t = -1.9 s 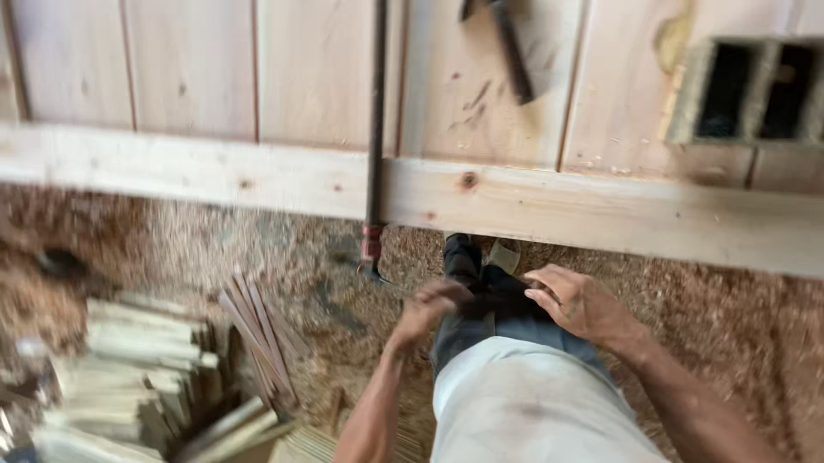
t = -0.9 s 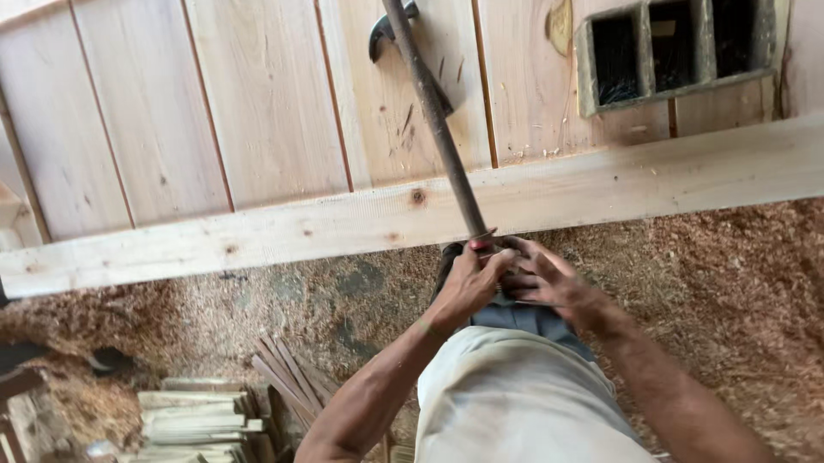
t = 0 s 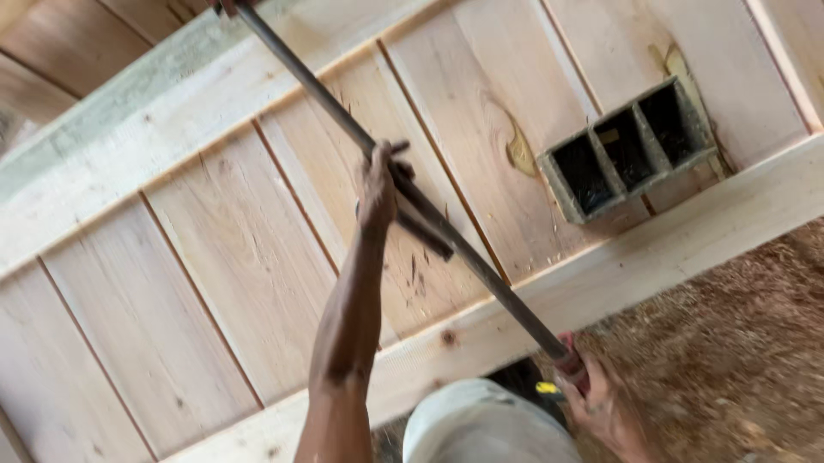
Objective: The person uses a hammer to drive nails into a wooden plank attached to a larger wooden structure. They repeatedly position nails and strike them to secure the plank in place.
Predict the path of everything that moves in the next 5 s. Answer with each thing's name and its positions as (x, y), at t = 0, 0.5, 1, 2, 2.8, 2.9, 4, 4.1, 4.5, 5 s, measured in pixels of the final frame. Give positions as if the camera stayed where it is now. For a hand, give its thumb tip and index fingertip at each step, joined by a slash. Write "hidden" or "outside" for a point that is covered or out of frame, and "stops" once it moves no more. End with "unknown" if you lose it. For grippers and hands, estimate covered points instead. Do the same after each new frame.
long pipe clamp with red jaws: (397, 174) (438, 157) (435, 164) (439, 162) (462, 207) (459, 209) (445, 204) (452, 224) (442, 225) (421, 201)
yellow and black screwdriver: (556, 391) (549, 399) (544, 411) (531, 391) (537, 397) (540, 393) (554, 443) outside (539, 454) (517, 434)
left hand: (379, 140)/(397, 144) (440, 134)/(442, 146) (444, 149)/(435, 173) (459, 260)/(421, 229) (502, 265)/(495, 237) (503, 267)/(500, 242) (428, 139)/(463, 153) (438, 179)/(455, 196) (426, 176)/(439, 191) (399, 137)/(416, 151)
right hand: (562, 384)/(574, 361) (562, 383)/(566, 362) (554, 382)/(558, 380) (542, 351)/(540, 342) (604, 368)/(593, 365) (603, 370)/(592, 370) (593, 412)/(580, 428) (602, 424)/(589, 438) (581, 420)/(569, 427) (560, 414)/(550, 411)

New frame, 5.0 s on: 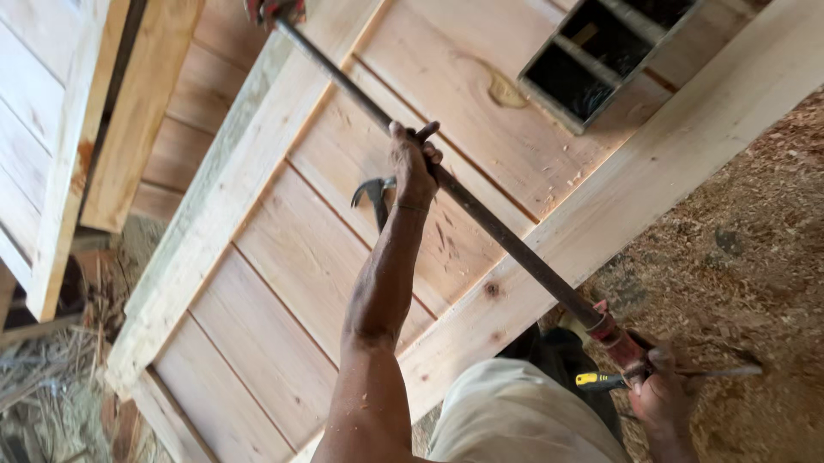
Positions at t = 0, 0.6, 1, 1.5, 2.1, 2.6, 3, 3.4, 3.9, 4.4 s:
long pipe clamp with red jaws: (438, 174) (443, 163) (442, 143) (445, 145) (469, 167) (477, 171) (484, 174) (480, 176) (487, 186) (549, 241)
yellow and black screwdriver: (612, 381) (623, 351) (624, 329) (611, 352) (603, 333) (622, 347) (645, 295) (609, 355) (664, 296) (625, 349)
left hand: (396, 123)/(416, 130) (403, 123)/(425, 128) (398, 99)/(416, 108) (438, 126)/(450, 141) (594, 297)/(599, 268) (595, 309)/(594, 274) (600, 302)/(599, 265) (599, 307)/(605, 272) (606, 314)/(605, 280) (632, 306)/(626, 256)
right hand: (657, 349)/(645, 348) (656, 305)/(641, 306) (656, 304)/(649, 296) (649, 315)/(619, 314) (647, 311)/(607, 282) (587, 371)/(624, 344) (659, 245)/(647, 248) (576, 372)/(578, 363) (681, 254)/(675, 251) (614, 346)/(604, 343)

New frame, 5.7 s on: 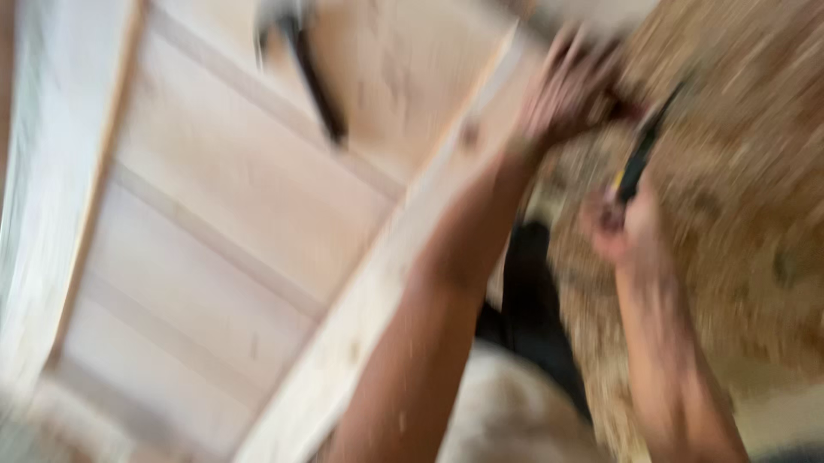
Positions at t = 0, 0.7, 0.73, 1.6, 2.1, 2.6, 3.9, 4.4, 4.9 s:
long pipe clamp with red jaws: (534, 18) outside outside outside stops
claw hammer: (309, 71) (309, 71) (309, 71) outside outside outside stops
yellow and black screwdriver: (640, 157) (608, 182) stops
small bunch of nails: hidden hidden hidden hidden outside outside outside outside (577, 76)
right hand: (635, 157)/(606, 181) (661, 70)/(653, 44) (667, 20)/outside outside outside outside outside outside outside

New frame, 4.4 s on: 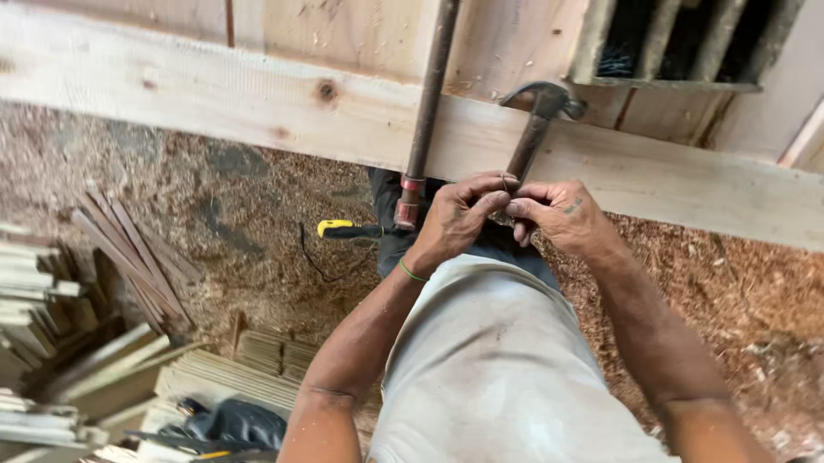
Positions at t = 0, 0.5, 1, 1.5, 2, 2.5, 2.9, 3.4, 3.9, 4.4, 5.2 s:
claw hammer: (529, 141) (529, 141) (530, 137) (521, 188) (512, 142) (491, 128) (499, 148) (428, 117) (406, 108) (433, 102) (459, 145)
small bunch of nails: (505, 190) (407, 168) (376, 151) (370, 137) (470, 184) (469, 184) (387, 103) (370, 110) (354, 116) (338, 122) (338, 117)
left hand: (495, 192)/(505, 180) (400, 157)/(422, 156) (367, 137)/(376, 140) (372, 124)/(390, 119) (465, 184)/(475, 177) (460, 183)/(463, 176) (393, 101)/(390, 91) (398, 94)/(398, 81) (402, 96)/(402, 88) (329, 103)/(323, 84) (352, 104)/(345, 97)
right hand: (522, 199)/(513, 196) (688, 82)/(685, 82) (517, 173)/(530, 168) (517, 226)/(522, 214) (486, 193)/(496, 173) (489, 192)/(500, 178) (502, 191)/(504, 193) (452, 159)/(465, 149) (432, 137)/(446, 125) (468, 144)/(476, 149) (480, 172)/(494, 159)

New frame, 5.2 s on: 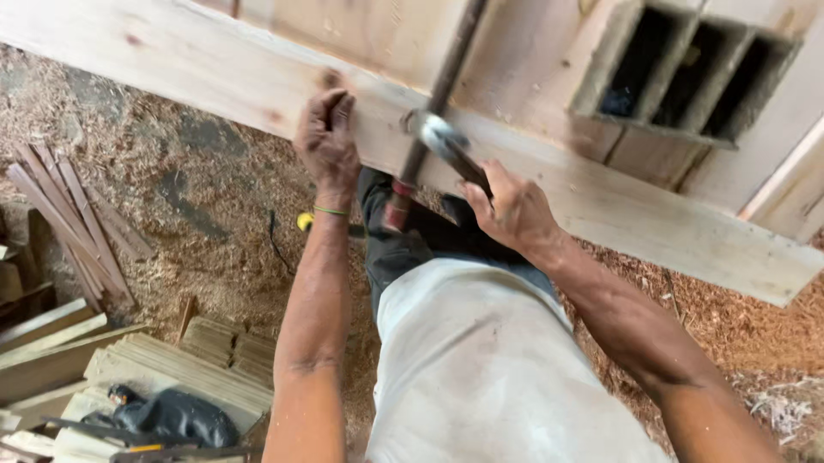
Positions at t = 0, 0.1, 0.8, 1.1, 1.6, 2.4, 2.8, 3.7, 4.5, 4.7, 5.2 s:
claw hammer: (458, 157) (490, 215) (588, 179) (567, 142) (540, 129) (532, 114) (593, 165) (638, 195) (658, 209) (643, 178) (619, 206)
left hand: (351, 98)/(344, 90) (349, 108)/(343, 104) (458, 120)/(457, 111) (461, 111)/(456, 99) (464, 113)/(458, 102) (452, 195)/(445, 183) (463, 170)/(462, 157) (561, 150)/(570, 142) (521, 119)/(503, 117) (521, 118)/(504, 114) (516, 127)/(503, 124)
right hand: (473, 187)/(488, 176) (512, 221)/(523, 206) (580, 229)/(581, 226) (567, 195)/(578, 176) (554, 179)/(560, 167) (537, 156)/(546, 150) (599, 184)/(614, 182) (633, 222)/(639, 216) (654, 230)/(650, 217) (635, 221)/(633, 227) (650, 193)/(661, 185)

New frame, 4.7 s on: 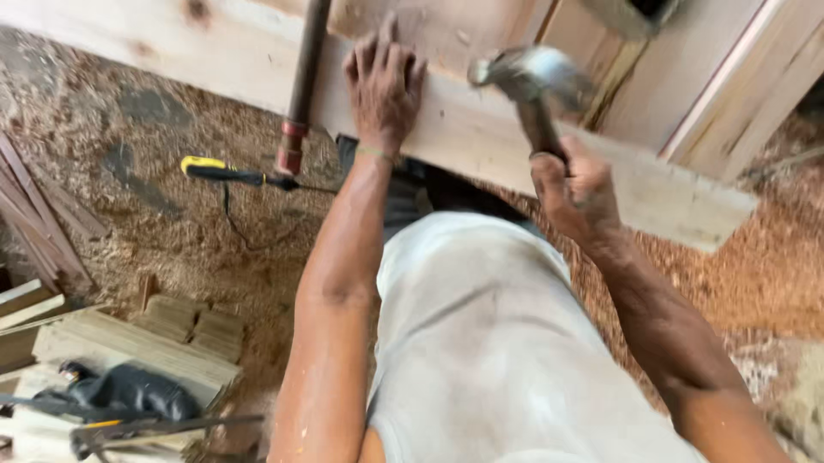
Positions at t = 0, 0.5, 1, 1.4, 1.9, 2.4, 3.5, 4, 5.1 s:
claw hammer: (537, 109) (515, 141) (512, 145) (512, 145) (512, 145) (512, 145) (504, 172) outside outside
wooden three-compartment nail box: (637, 13) (637, 13) outside outside stops
left hand: (423, 55)/(407, 52) (419, 65)/(406, 63) (400, 50)/(396, 46) (402, 2)/outside outside outside outside outside outside
right hand: (538, 160)/(540, 167) (550, 128)/(563, 120) outside (630, 14)/(642, 8) outside/(660, 4) (577, 3)/(582, 11) (517, 205)/(534, 176) outside outside

